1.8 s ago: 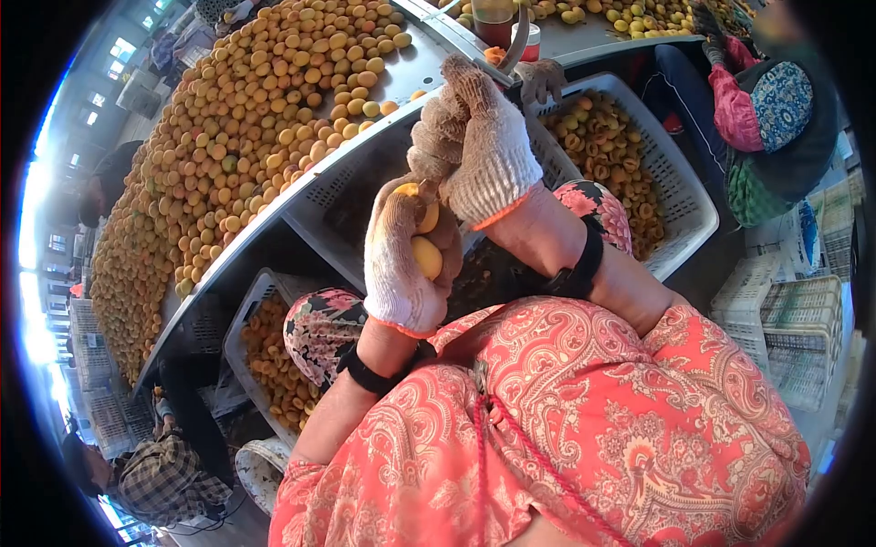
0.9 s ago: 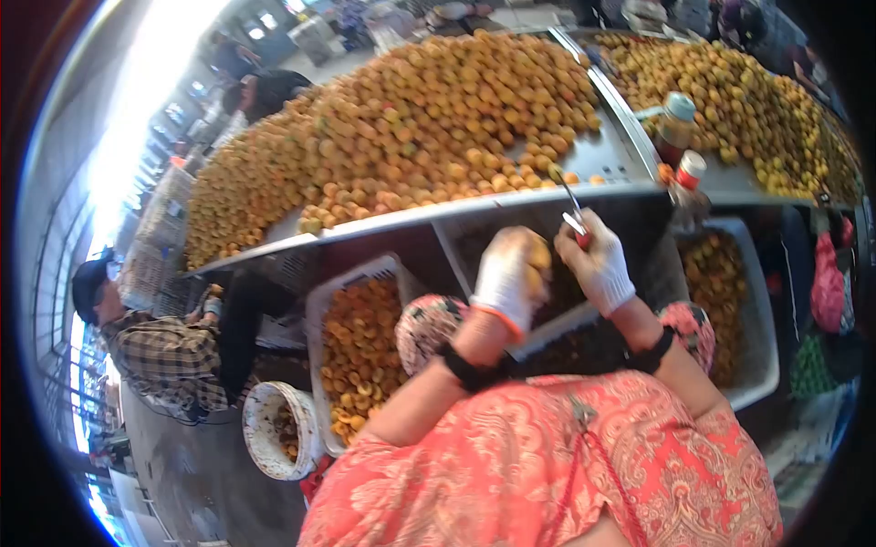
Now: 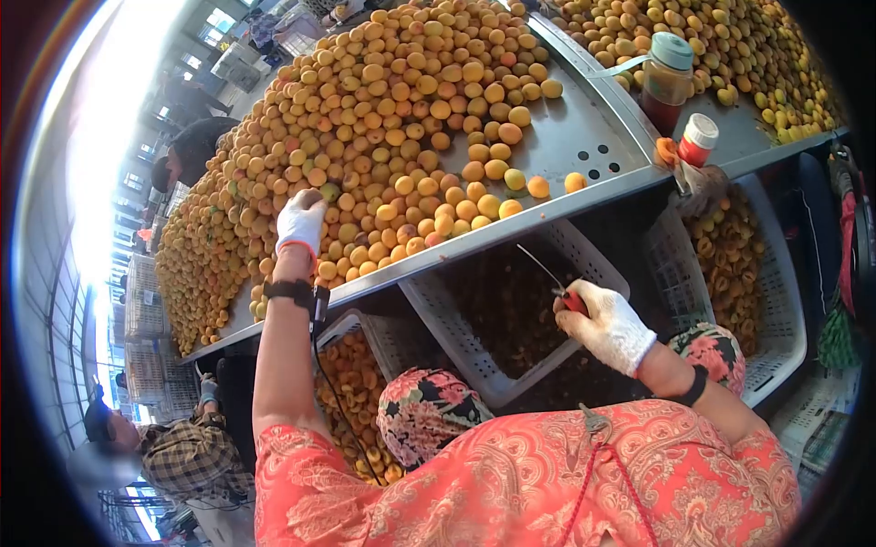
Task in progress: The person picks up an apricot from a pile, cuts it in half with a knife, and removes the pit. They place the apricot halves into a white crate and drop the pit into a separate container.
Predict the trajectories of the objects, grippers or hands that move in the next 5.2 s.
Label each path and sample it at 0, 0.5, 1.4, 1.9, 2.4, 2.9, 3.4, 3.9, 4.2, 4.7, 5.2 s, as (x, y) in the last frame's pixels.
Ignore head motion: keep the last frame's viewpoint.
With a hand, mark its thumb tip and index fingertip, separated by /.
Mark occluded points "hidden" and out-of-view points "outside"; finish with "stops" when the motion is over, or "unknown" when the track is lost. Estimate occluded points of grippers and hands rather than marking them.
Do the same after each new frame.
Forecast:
red-handled knife: (563, 293) (555, 279) (519, 368) (528, 376) (521, 371) (524, 391) (561, 379) (549, 371) (540, 378) (538, 398) (557, 338)
yellow apricot: hidden hidden (464, 363) (474, 358) (474, 360) (455, 351) (528, 421) (507, 380) (503, 377) (480, 360) (527, 382)
left hand: (319, 202)/(318, 197) (386, 183)/(386, 163) (456, 389)/(466, 321) (477, 373)/(457, 302) (452, 357)/(486, 330) (438, 351)/(474, 343) (543, 427)/(517, 374) (490, 354)/(511, 346) (451, 356)/(512, 347) (476, 348)/(502, 343) (540, 386)/(549, 388)
right hand: (561, 317)/(566, 312) (555, 299)/(562, 297) (510, 393)/(524, 373) (514, 398)/(534, 379) (518, 388)/(532, 369) (516, 410)/(528, 394) (537, 403)/(527, 390) (530, 389)/(545, 386) (529, 392)/(545, 389) (511, 423)/(530, 400) (535, 368)/(537, 362)

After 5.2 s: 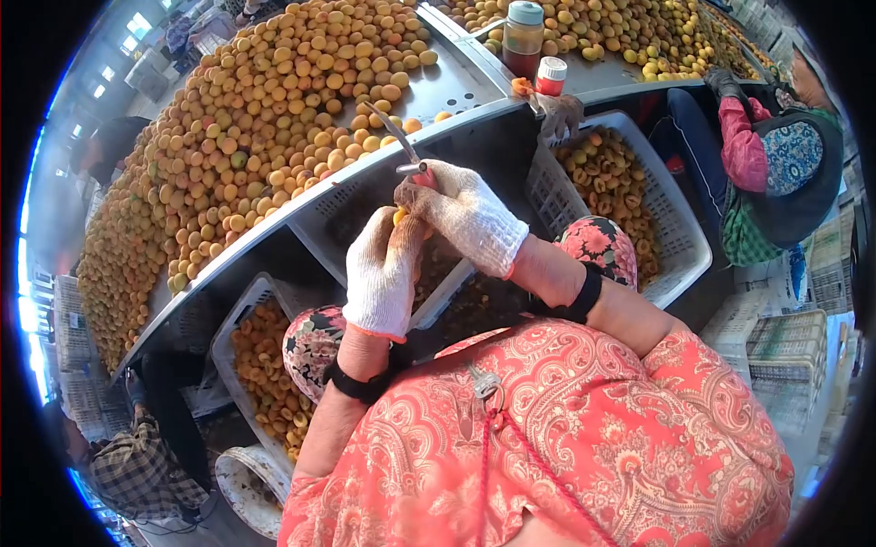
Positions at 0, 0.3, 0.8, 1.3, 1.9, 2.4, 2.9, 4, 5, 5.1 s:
red-handled knife: (415, 167) (407, 185) (386, 221) (379, 251) (375, 212) (389, 206) (423, 190) (420, 163) (401, 228) (398, 232)
yellow apricot: (401, 217) (406, 227) (383, 274) hidden hidden (311, 310) (241, 326) hidden hidden hidden
blushed orange apricot: hidden hidden hidden hidden hidden hidden hidden (246, 143) (345, 200) (345, 199)
left hand: (410, 213)/(422, 227) (414, 239)/(415, 241) (359, 242)/(370, 218) (375, 248)/(391, 240) (351, 274)/(349, 249) (300, 288)/(310, 283) (214, 306)/(209, 300) (252, 152)/(251, 128) (363, 211)/(339, 175) (363, 213)/(338, 174)
right hand: (401, 189)/(405, 198) (401, 199)/(400, 212) (385, 243)/(370, 223) (390, 274)/(374, 256) (377, 236)/(380, 236) (387, 231)/(395, 232) (419, 211)/(425, 207) (419, 180)/(419, 180) (398, 255)/(413, 246) (396, 256)/(411, 248)

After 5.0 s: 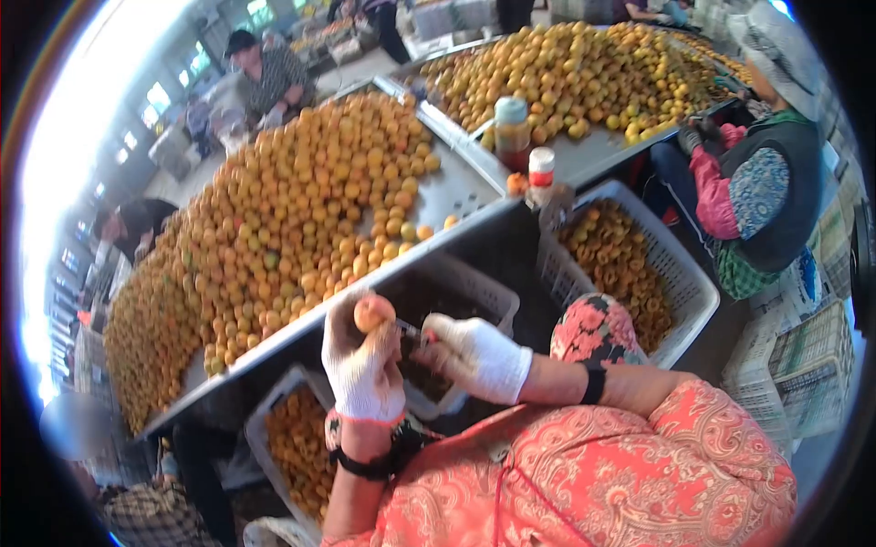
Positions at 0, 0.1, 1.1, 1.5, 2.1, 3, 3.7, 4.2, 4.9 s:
red-handled knife: (419, 334) (417, 337) (422, 328) (421, 325) (420, 287) (500, 239) (502, 253) (510, 236) (464, 273)
blushed orange apricot: (374, 315) (373, 314) (384, 299) (396, 306) (407, 320) (424, 341) (444, 343) (444, 340) (417, 341)
left hand: (388, 324)/(367, 294) (389, 325)/(367, 294) (370, 302)/(374, 277) (374, 305)/(399, 303) (417, 315)/(420, 289) (400, 323)/(432, 301) (434, 322)/(440, 311) (435, 318)/(446, 312) (403, 313)/(425, 321)
right hand: (418, 355)/(430, 346) (417, 356)/(428, 348) (422, 343)/(436, 339) (425, 340)/(431, 328) (416, 304)/(427, 302) (453, 253)/(448, 265) (449, 245)/(455, 280) (479, 218)/(488, 267) (440, 303)/(435, 288)

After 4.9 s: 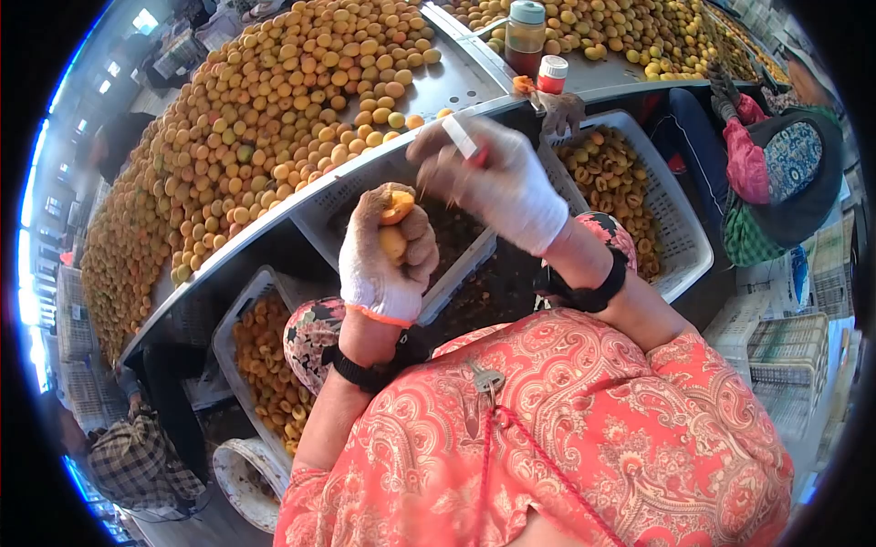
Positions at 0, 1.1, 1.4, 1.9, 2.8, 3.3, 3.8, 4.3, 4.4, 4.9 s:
red-handled knife: (461, 139) (409, 215) (431, 217) (432, 234) (456, 146) (607, 142) (608, 153) (603, 155) (601, 154) (588, 155)
blushed orange apricot: (394, 223) (229, 294) hidden hidden hidden hidden hidden hidden hidden hidden
brown apricot pit: hidden hidden hidden hidden hidden (545, 132) (601, 83) (623, 87) (613, 84) (573, 109)
left hand: (380, 187)/(406, 199) (228, 287)/(229, 281) (212, 307)/(213, 304) (266, 298)/(263, 307) (226, 271)/(232, 274) (498, 79)/(553, 113) (573, 31)/(600, 68) (597, 35)/(624, 71) (587, 33)/(616, 68) (551, 51)/(575, 89)
right hand: (427, 172)/(423, 157) (410, 233)/(416, 224) (434, 232)/(439, 225) (435, 242)/(442, 235) (433, 172)/(433, 173) (592, 128)/(582, 138) (596, 143)/(591, 154) (592, 146)/(588, 157) (589, 146)/(585, 157) (573, 146)/(572, 156)

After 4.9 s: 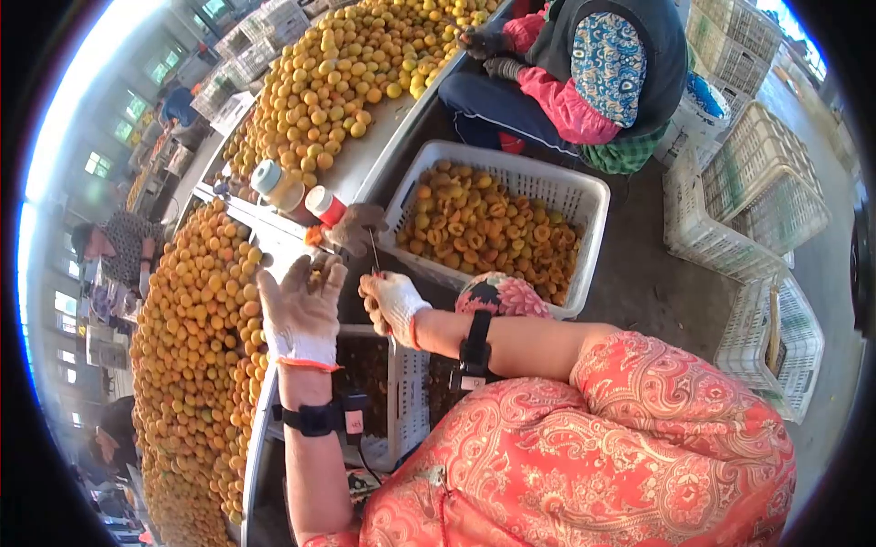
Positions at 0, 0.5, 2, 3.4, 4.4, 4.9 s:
red-handled knife: (378, 273) (380, 277) (321, 316) (298, 419) (304, 430) (300, 425)
left hand: (255, 268)/(306, 257) (291, 141)/(316, 157) (227, 335)/(214, 318) (258, 444)/(251, 405) (256, 442)/(249, 423) (254, 434)/(261, 415)
right hand: (360, 280)/(365, 291) (363, 283)/(368, 292) (317, 329)/(322, 336) (301, 431)/(300, 422) (313, 444)/(306, 430) (309, 437)/(293, 417)

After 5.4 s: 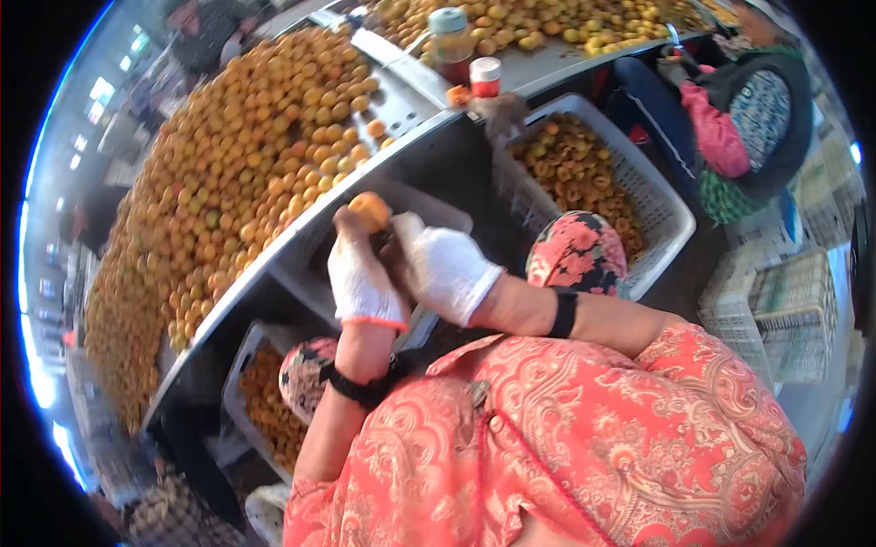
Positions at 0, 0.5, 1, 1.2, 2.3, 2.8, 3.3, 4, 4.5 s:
red-handled knife: (394, 228) (410, 201) (428, 168) (414, 174) (397, 170) (381, 198) (377, 209) (413, 158) (410, 242)
orange apricot: (368, 212) (366, 214) (398, 211) hidden hidden hidden hidden (388, 215) (366, 222)
left hand: (341, 210)/(369, 204) (345, 207)/(372, 211) (376, 207)/(396, 201) (399, 218)/(396, 189) (374, 212)/(378, 185) (364, 216)/(406, 199) (378, 210)/(421, 215) (360, 201)/(396, 197) (374, 227)/(369, 203)
right hand: (389, 256)/(399, 236) (391, 250)/(397, 231) (412, 195)/(427, 182) (403, 188)/(417, 192) (393, 187)/(404, 189) (381, 215)/(398, 208) (384, 225)/(393, 211) (409, 185)/(416, 176) (414, 262)/(421, 246)

